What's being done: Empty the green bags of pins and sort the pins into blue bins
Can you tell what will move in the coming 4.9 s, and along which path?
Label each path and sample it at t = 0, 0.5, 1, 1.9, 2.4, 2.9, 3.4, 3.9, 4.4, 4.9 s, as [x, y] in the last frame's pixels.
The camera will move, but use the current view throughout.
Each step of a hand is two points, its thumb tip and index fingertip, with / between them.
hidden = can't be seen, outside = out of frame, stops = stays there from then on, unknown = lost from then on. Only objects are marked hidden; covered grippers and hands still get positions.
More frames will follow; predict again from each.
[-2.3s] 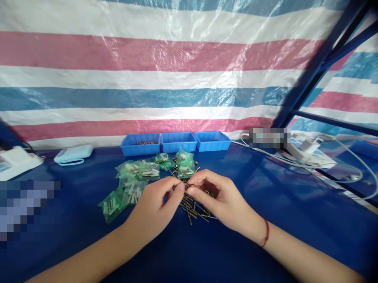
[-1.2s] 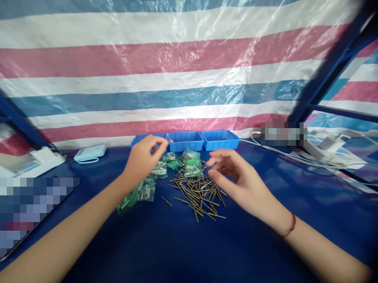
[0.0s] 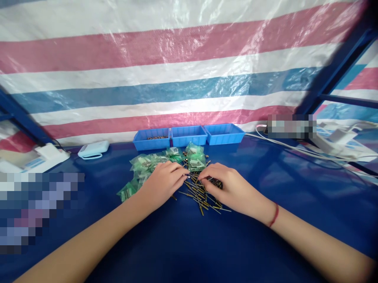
green plastic bag of pins: [195, 156] [195, 156] [195, 156] [200, 158] [197, 158] [196, 155] [196, 155] [196, 154] [196, 145] [145, 147]
small brass pin: hidden hidden hidden hidden [209, 155] [198, 162] [195, 169] hidden hidden hidden
left hand: [187, 177]/[190, 176] [195, 178]/[199, 176] [195, 178]/[198, 176] [203, 163]/[200, 156] [191, 150]/[194, 146] [192, 169]/[193, 162] [192, 174]/[194, 174] [158, 130]/[158, 131] [165, 155]/[166, 146] [144, 148]/[148, 145]
right hand: [204, 181]/[198, 183] [201, 177]/[198, 182] [201, 176]/[199, 177] [219, 161]/[215, 163] [210, 156]/[207, 156] [204, 164]/[198, 159] [197, 174]/[197, 168] [197, 148]/[202, 148] [191, 137]/[200, 137] [191, 154]/[197, 151]

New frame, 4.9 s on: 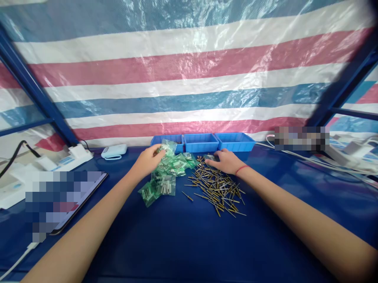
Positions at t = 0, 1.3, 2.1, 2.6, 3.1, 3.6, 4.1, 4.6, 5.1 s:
green plastic bag of pins: [167, 149] [191, 187] [195, 186] stops
small brass pin: hidden [210, 153] [205, 174] [207, 173] hidden hidden hidden hidden hidden
left hand: [166, 151]/[167, 149] [192, 173]/[193, 164] [201, 175]/[201, 178] [201, 178]/[202, 177] [180, 139]/[180, 136] [203, 177]/[205, 178] [201, 177]/[206, 177] [203, 175]/[206, 169] [203, 171]/[205, 169]
right hand: [205, 159]/[211, 156] [211, 155]/[207, 156] [207, 172]/[206, 177] [210, 176]/[208, 175] [222, 162]/[216, 164] [216, 162]/[210, 162] [215, 161]/[210, 158] [212, 166]/[207, 164] [211, 172]/[207, 166]

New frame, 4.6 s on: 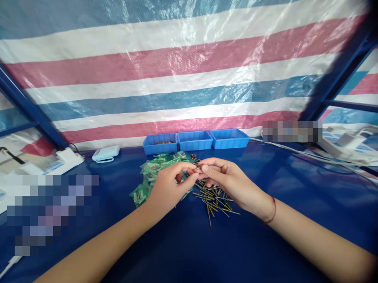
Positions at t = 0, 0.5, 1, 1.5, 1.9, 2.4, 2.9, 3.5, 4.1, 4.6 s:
small brass pin: [198, 167] [198, 168] [169, 137] hidden hidden hidden hidden hidden hidden hidden
small brass pin: hidden hidden hidden [202, 158] [201, 177] [204, 176] [181, 139] hidden hidden hidden
left hand: [194, 176]/[196, 170] [193, 172]/[195, 170] [168, 136]/[168, 138] [187, 159]/[188, 154] [199, 177]/[201, 177] [199, 179]/[201, 180] [179, 143]/[179, 145] [196, 166]/[199, 160] [198, 178]/[202, 177] [198, 178]/[202, 180]
right hand: [202, 166]/[198, 165] [200, 173]/[197, 167] [202, 156]/[197, 156] [204, 160]/[202, 161] [206, 181]/[202, 183] [206, 179]/[203, 176] [207, 159]/[201, 158] [204, 158]/[196, 157] [208, 158]/[200, 158] [203, 158]/[195, 156]

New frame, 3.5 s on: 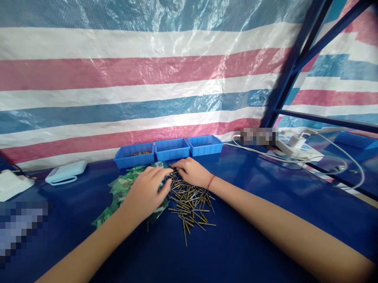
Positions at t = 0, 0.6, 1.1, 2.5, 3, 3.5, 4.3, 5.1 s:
small brass pin: hidden hidden [171, 167] [164, 174] [151, 150] hidden hidden hidden
small brass pin: hidden hidden hidden hidden hidden hidden [181, 165] [174, 178]
left hand: [168, 179]/[172, 172] [170, 192]/[175, 190] [171, 192]/[175, 194] [163, 177]/[163, 177] [146, 155]/[147, 154] [156, 164]/[159, 161] [170, 183]/[173, 175] [172, 182]/[172, 183]
right hand: [179, 168]/[171, 168] [183, 168]/[176, 168] [178, 168]/[170, 167] [165, 175]/[164, 174] [174, 163]/[167, 162] [178, 168]/[171, 169] [183, 168]/[180, 168] [175, 181]/[174, 179]

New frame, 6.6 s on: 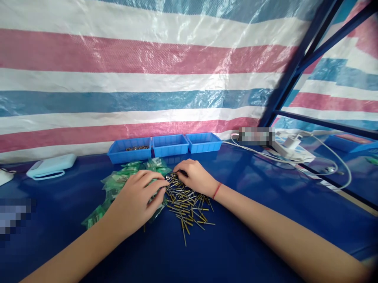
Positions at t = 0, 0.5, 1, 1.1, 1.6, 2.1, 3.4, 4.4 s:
small brass pin: hidden hidden [167, 183] [168, 184] [168, 182] [158, 166] hidden hidden
left hand: [162, 189]/[169, 186] [165, 190]/[171, 188] [165, 182]/[167, 186] [166, 183]/[168, 188] [165, 187]/[165, 186] [153, 169]/[154, 166] [165, 188]/[168, 188] [166, 179]/[164, 176]
right hand: [179, 172]/[174, 174] [178, 170]/[172, 170] [171, 183]/[167, 186] [172, 183]/[168, 186] [171, 185]/[167, 184] [176, 181]/[170, 169] [178, 177]/[175, 178] [175, 177]/[169, 175]

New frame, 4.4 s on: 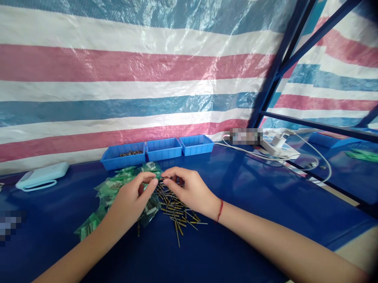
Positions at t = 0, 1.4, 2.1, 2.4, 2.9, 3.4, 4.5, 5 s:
small brass pin: [160, 178] [134, 143] hidden hidden hidden hidden hidden hidden
left hand: [157, 182]/[157, 179] [133, 148]/[133, 149] [151, 190]/[156, 189] [154, 193]/[159, 192] [156, 191]/[159, 184] [159, 189]/[160, 195] [150, 183]/[151, 183] [139, 144]/[139, 138]
right hand: [166, 179]/[160, 178] [167, 178]/[165, 173] [164, 182]/[163, 183] [167, 182]/[163, 184] [165, 182]/[163, 184] [160, 185]/[161, 186] [163, 187]/[161, 182] [184, 167]/[181, 169]

